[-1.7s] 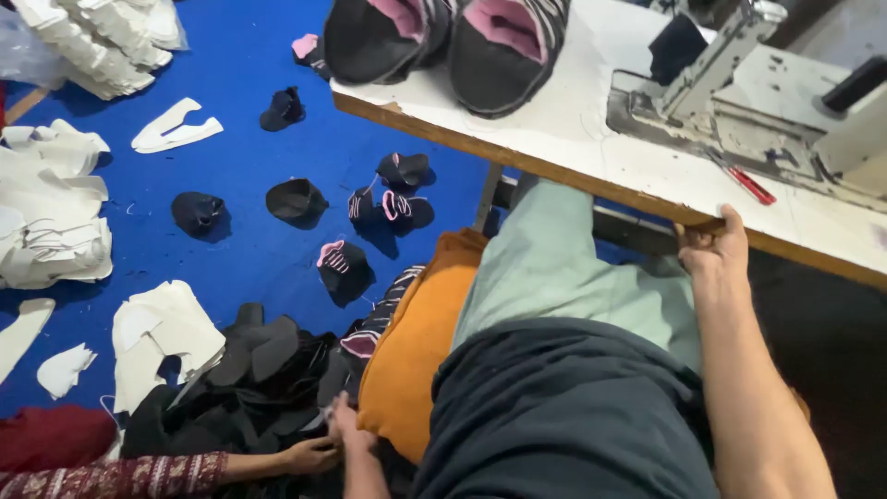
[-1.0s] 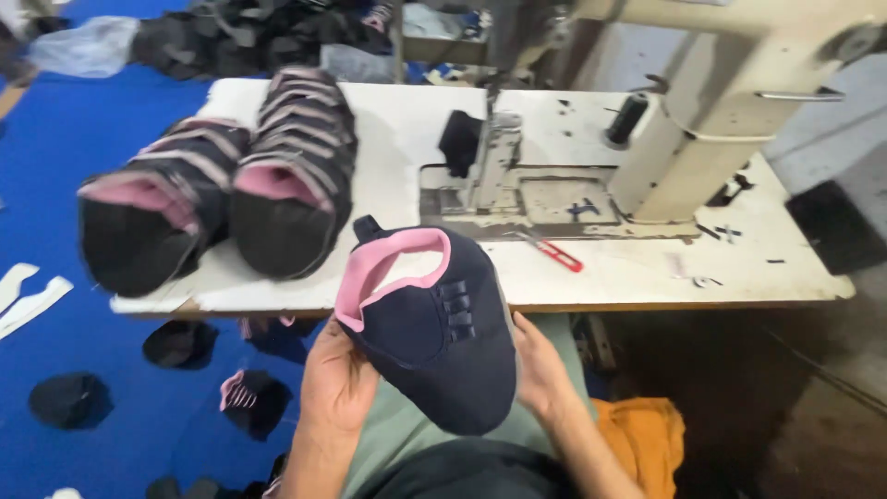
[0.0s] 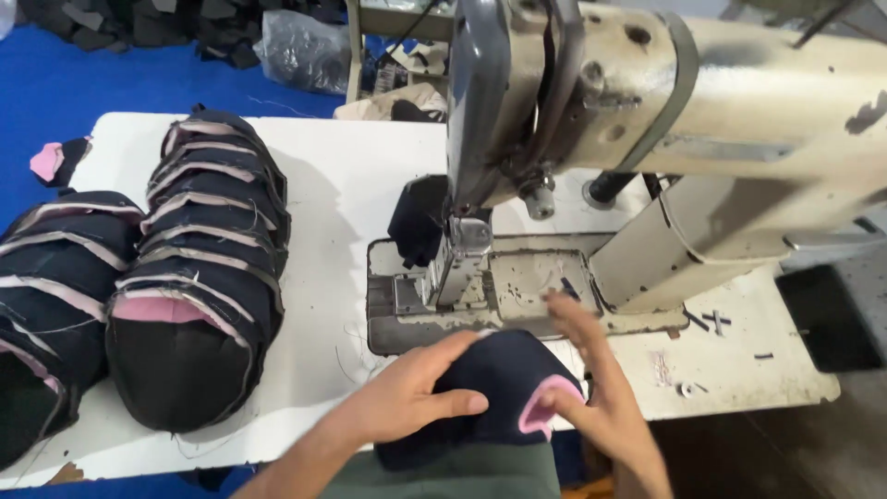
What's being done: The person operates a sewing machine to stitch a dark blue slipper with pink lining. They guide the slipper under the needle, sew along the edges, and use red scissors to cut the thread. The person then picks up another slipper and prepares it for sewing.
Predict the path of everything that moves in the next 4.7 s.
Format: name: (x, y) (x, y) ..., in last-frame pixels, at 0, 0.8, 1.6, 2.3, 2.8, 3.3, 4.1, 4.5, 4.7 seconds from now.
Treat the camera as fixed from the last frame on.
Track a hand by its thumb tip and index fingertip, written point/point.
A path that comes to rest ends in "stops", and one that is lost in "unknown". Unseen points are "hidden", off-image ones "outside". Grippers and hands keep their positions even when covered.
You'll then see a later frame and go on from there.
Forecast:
navy slipper with pink lining: (485, 395) (455, 306) (442, 292) stops
small navy fabric strip: hidden hidden hidden (529, 350) (452, 395) (443, 397) (440, 405) (434, 399) (430, 406)
left hand: (481, 397)/(485, 337) (427, 270)/(433, 265) (394, 380)/(395, 360) (456, 403)/(455, 389) (440, 400)/(435, 392) (433, 405)/(428, 392) (427, 408)/(425, 394) (416, 411)/(421, 387) (421, 408)/(417, 390)
right hand: (554, 383)/(568, 313) (504, 236)/(501, 230) (528, 316)/(528, 289) (543, 345)/(547, 337) (464, 401)/(460, 390) (456, 408)/(457, 400) (447, 411)/(445, 407) (443, 413)/(442, 396) (444, 416)/(441, 401)

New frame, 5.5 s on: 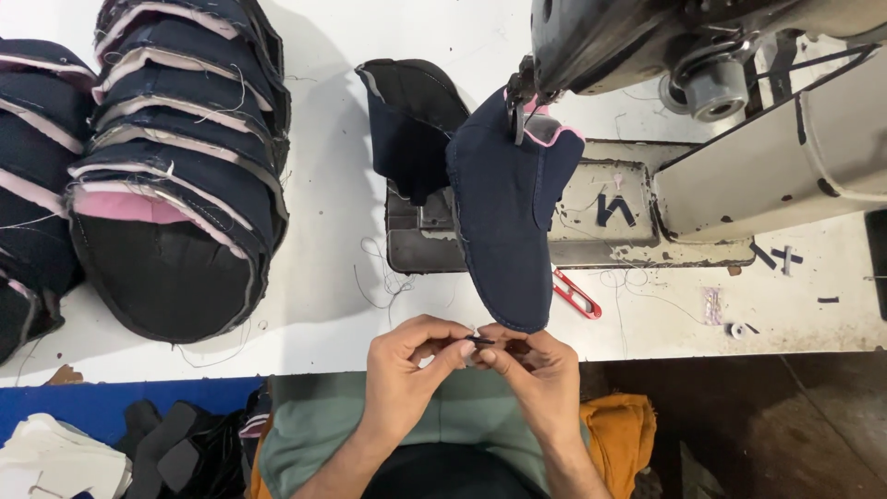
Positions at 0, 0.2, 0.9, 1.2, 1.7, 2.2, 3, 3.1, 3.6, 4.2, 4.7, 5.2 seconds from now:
navy slipper with pink lining: (509, 209) (509, 209) (509, 209) (509, 209) (521, 230) (522, 214) (527, 221) (524, 220) (517, 217) (515, 214) (521, 210) (530, 212)
small navy fabric strip: (480, 340) (477, 339) (478, 345) (476, 354) (537, 206) (544, 172) (546, 170) (546, 167) hidden hidden hidden hidden
left hand: (465, 345)/(467, 333) (466, 346)/(468, 334) (463, 349)/(465, 341) (465, 354)/(462, 349) (517, 220)/(508, 208) (524, 174)/(513, 163) (532, 177)/(522, 175) (530, 175)/(517, 168) (513, 173)/(471, 141) (496, 150)/(449, 150) stops
right hand: (488, 352)/(488, 334) (489, 347)/(487, 337) (490, 351)/(488, 340) (488, 358)/(485, 355) (550, 235)/(569, 189) (515, 228)/(551, 208) (533, 231)/(549, 179) (542, 229)/(549, 179) (553, 231)/(549, 174) (567, 206)/(545, 146) (587, 216)/(545, 147) (688, 224)/(690, 179)

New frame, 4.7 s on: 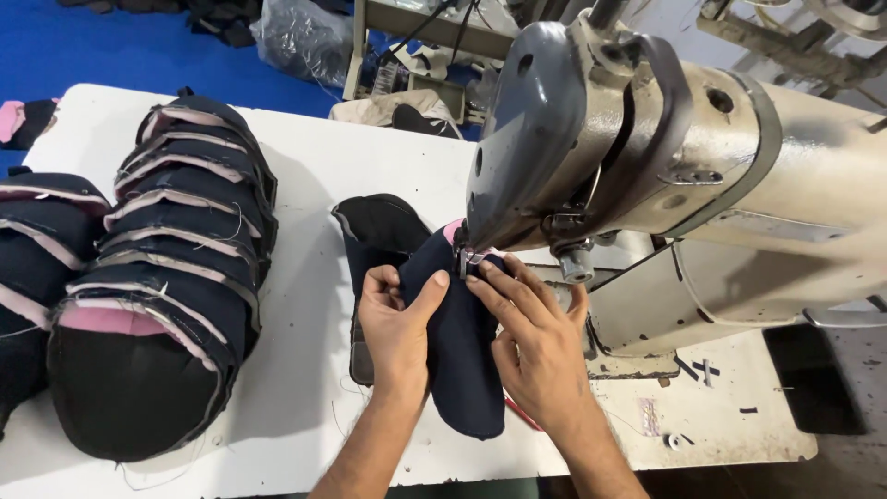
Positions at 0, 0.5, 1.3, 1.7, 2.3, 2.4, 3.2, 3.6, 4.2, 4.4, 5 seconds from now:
navy slipper with black interior: (377, 236) (377, 236) (377, 236) (371, 259) (357, 200) (358, 213) (308, 224) hidden hidden hidden hidden
red thread snips: (521, 413) (521, 413) (521, 413) (521, 413) (497, 437) (489, 426) (402, 314) hidden hidden hidden hidden
small navy fabric strip: (548, 331) (548, 331) (548, 331) (548, 331) (548, 331) (548, 331) (548, 331) (548, 331) (546, 319) (567, 323) (448, 411)
left hand: (438, 279)/(402, 283) (438, 276)/(404, 281) (439, 279)/(405, 284) (417, 303)/(403, 305) (371, 272)/(321, 244) (368, 280)/(309, 244) (325, 298)/(264, 268) (273, 259)/(243, 212) (389, 383)/(379, 358) (402, 402)/(397, 379) (435, 420)/(430, 409)
right hand: (512, 335)/(475, 283) (594, 340)/(587, 306) (753, 357)/(823, 321) (758, 359)/(850, 339) (512, 417)/(507, 402) (455, 410)/(442, 408) (418, 313)/(406, 334) (480, 399)/(489, 372) (549, 322)/(559, 320) (560, 331)/(568, 328) (457, 419)/(458, 418)

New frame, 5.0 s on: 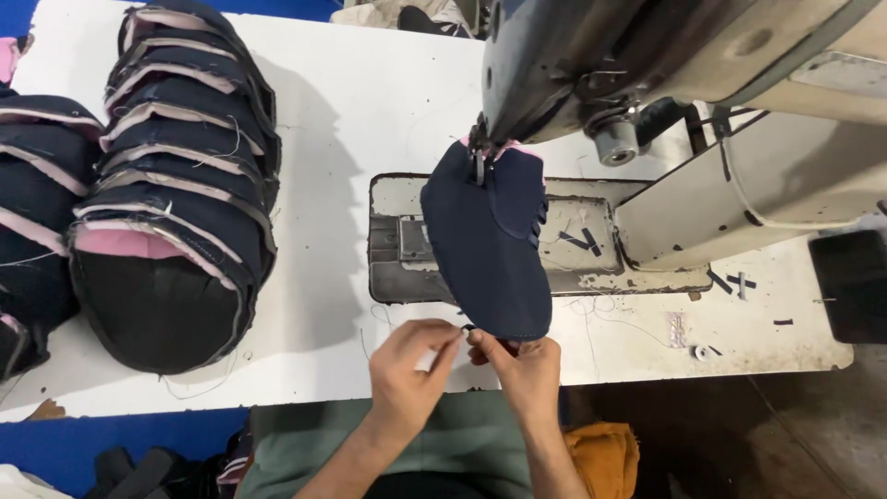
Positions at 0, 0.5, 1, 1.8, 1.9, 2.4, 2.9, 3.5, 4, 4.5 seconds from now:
small navy fabric strip: (467, 328) (462, 328) (458, 338) (471, 213) (472, 207) (471, 203) hidden hidden hidden hidden
left hand: (455, 335)/(449, 325) (452, 343)/(454, 331) (446, 340)/(452, 333) (454, 217)/(451, 210) (457, 214)/(456, 208) (467, 211)/(462, 209) (458, 205)/(434, 180) (456, 176)/(437, 150) (459, 182)/(439, 157) (394, 320)/(382, 297)
right hand: (476, 337)/(477, 336) (477, 335)/(471, 335) (472, 346)/(470, 342) (488, 267)/(483, 238) (485, 263)/(479, 236) (486, 265)/(484, 212) (497, 263)/(481, 206) (643, 215)/(663, 165) (753, 234)/(844, 210) (590, 247)/(596, 242)

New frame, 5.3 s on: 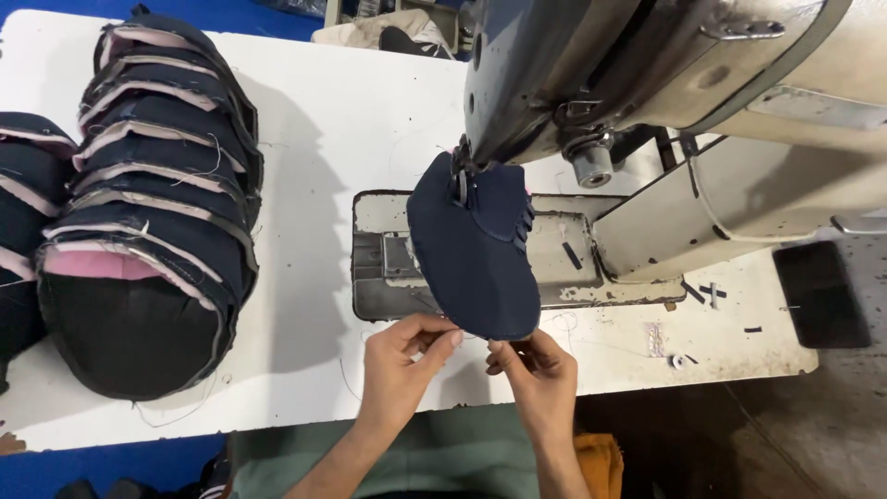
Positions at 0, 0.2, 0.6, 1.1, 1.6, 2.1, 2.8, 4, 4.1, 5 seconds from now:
navy slipper with pink lining: (475, 249) (475, 249) (475, 249) (475, 249) (475, 249) (475, 249) (475, 249) (487, 242) (486, 242) (495, 226)
small navy fabric strip: (475, 337) (463, 339) (482, 351) (449, 331) (465, 334) (463, 336) (412, 308) hidden hidden hidden
left hand: (455, 337)/(453, 332) (437, 335)/(434, 328) (467, 350)/(462, 338) (431, 333)/(428, 323) (452, 348)/(455, 332) (456, 344)/(453, 315) (401, 303)/(403, 300) (466, 217)/(446, 198) (464, 213)/(444, 194) (465, 194)/(447, 171)
right hand: (498, 343)/(500, 334) (486, 344)/(492, 337) (496, 355)/(497, 356) (600, 363)/(607, 340) (472, 345)/(469, 344) (473, 348)/(472, 339) (591, 292)/(583, 279) (507, 265)/(489, 215) (509, 263)/(489, 214) (737, 244)/(812, 232)

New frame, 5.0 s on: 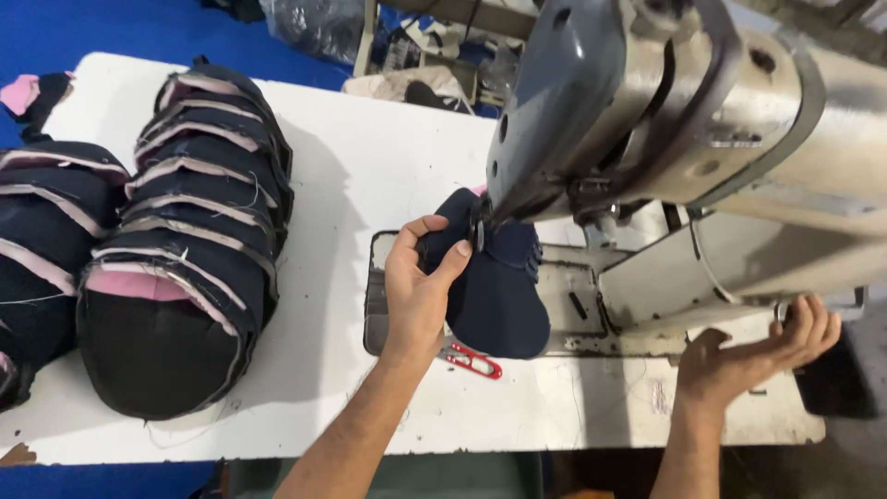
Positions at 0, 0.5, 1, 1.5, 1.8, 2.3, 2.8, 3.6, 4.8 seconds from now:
navy slipper with pink lining: (492, 274) (486, 285) (486, 285) (486, 285) (486, 285) (486, 285) (486, 285) (491, 283) (501, 305)
small navy fabric strip: (578, 305) (578, 305) (502, 380) (451, 361) (450, 365) (446, 379) (429, 352) (485, 269) hidden
left hand: (464, 245)/(448, 222) (395, 364)/(386, 338) (437, 390)/(433, 366) (444, 376)/(442, 360) (442, 378)/(438, 359) (438, 384)/(438, 373) (421, 357)/(421, 349) (471, 273)/(467, 270) (464, 304)/(462, 302)
right hand: (726, 303)/(795, 296) (608, 311)/(610, 300) (510, 381)/(514, 355) (466, 373)/(463, 363) (465, 372)/(461, 364) (459, 388)/(459, 373) (557, 353)/(549, 341) (504, 321)/(499, 292) (733, 321)/(802, 300)

